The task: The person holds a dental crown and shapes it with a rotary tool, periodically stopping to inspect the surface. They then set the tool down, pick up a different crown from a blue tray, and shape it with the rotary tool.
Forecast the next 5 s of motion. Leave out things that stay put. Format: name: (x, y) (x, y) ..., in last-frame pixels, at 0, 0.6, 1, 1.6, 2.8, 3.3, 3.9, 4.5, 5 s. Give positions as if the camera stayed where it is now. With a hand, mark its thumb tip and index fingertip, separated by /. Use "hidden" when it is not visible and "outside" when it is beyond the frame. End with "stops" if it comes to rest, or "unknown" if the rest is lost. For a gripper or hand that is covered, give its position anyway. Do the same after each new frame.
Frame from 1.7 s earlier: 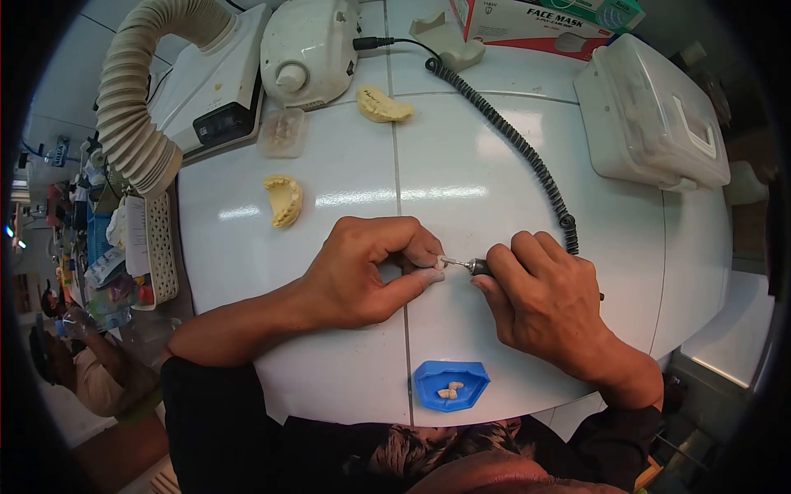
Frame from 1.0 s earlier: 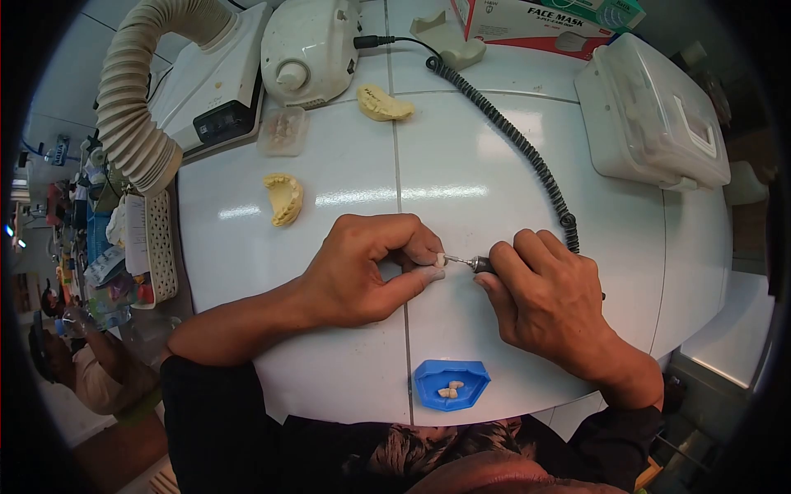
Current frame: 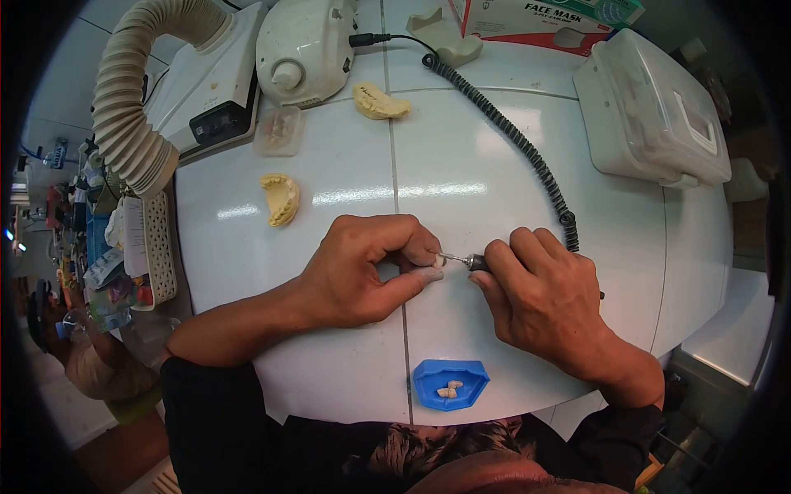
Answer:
corded rotary handpiece: (478, 262) (486, 265) (506, 245) (523, 230) (501, 265) (487, 273) (489, 272) stops
left hand: (428, 279)/(417, 269) (427, 274)/(422, 259) (431, 276)/(434, 257) (436, 261)/(437, 250) (433, 267)/(436, 251) (433, 278)/(421, 269) (427, 287)/(412, 281) (427, 277)/(445, 252) (432, 275)/(441, 252)
right hand: (479, 278)/(500, 268) (485, 278)/(508, 268) (505, 256)/(523, 253) (525, 241)/(535, 239) (498, 279)/(524, 272) (483, 286)/(510, 279) (483, 286)/(510, 279) (489, 280)/(515, 275) (487, 281)/(513, 273)

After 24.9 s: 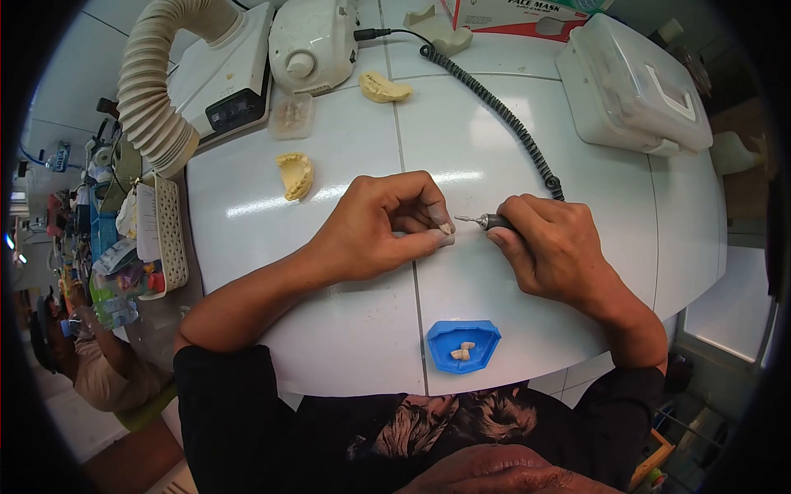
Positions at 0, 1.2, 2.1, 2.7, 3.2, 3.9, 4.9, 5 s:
small ivory dental crown: (446, 228) (444, 226) (445, 209) (446, 215) stops
left hand: (440, 240)/(436, 225) (434, 235)/(427, 222) (435, 220)/(449, 199) (436, 226)/(445, 209) (440, 233)/(431, 184) stops

